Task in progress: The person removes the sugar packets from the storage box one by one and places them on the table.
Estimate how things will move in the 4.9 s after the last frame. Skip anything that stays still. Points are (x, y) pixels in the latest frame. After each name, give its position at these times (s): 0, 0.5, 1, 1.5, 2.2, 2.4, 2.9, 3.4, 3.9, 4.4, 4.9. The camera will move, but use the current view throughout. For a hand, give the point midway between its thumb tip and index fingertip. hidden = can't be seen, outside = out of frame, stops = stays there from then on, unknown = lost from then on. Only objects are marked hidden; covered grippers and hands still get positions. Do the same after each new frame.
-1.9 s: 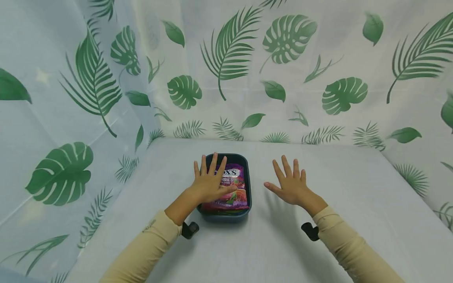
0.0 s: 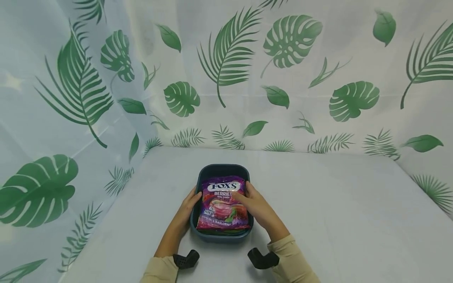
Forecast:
purple Fox's Berries candy packet: (223, 204) (222, 202) (220, 201) (221, 195) (239, 185) (244, 183) (250, 182) (263, 178) (270, 178) (274, 178) (281, 184)
right hand: (248, 186) (245, 189) (242, 189) (244, 186) (260, 177) (264, 176) (272, 175) (285, 172) (293, 173) (297, 174) (303, 178)

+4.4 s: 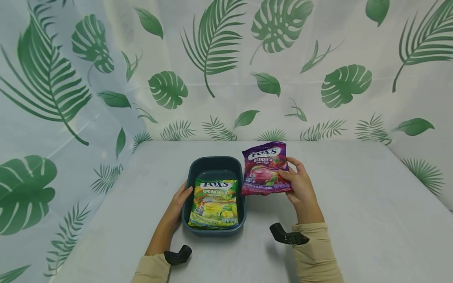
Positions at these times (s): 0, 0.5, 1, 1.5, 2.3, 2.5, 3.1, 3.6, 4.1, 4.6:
purple Fox's Berries candy packet: (266, 169) (273, 174) (272, 181) (272, 183) stops
right hand: (290, 164) (295, 168) (293, 173) (296, 175) (297, 178) (296, 180) (294, 178) (273, 169) (250, 166) (245, 168)

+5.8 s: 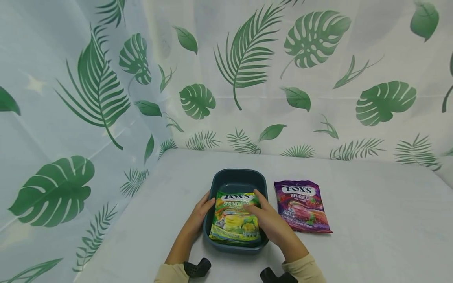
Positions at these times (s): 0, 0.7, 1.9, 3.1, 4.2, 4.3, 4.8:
green Fox's Spring Tea candy packet: (236, 217) (234, 213) (233, 213) (257, 198) (358, 198) (358, 198) (355, 204)
right hand: (257, 196) (252, 196) (252, 203) (274, 190) (388, 193) (389, 194) (384, 197)

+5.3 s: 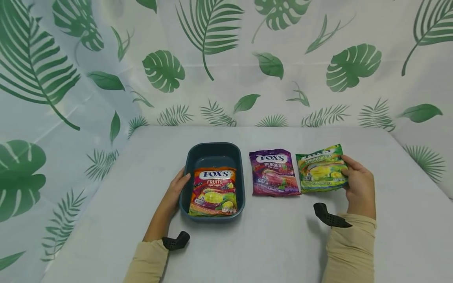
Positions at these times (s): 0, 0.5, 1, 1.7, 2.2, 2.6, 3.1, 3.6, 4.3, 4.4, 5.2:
right hand: (348, 160) (348, 161) (361, 161) (365, 161) unknown

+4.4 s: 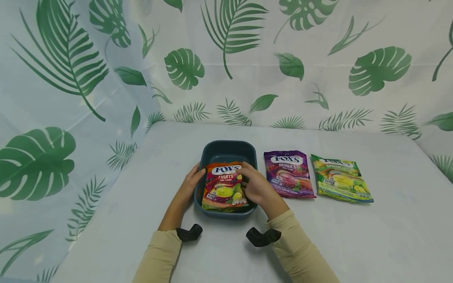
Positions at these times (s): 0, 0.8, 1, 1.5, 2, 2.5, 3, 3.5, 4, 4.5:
orange Fox's Fruits candy packet: (226, 186) (223, 183) (223, 182) (224, 180) (225, 180) (236, 179) (290, 193) (324, 219) (330, 229) (327, 235)
right hand: (248, 166) (241, 170) (241, 169) (245, 165) (247, 165) (259, 164) (313, 177) (351, 207) (355, 211) (353, 217)

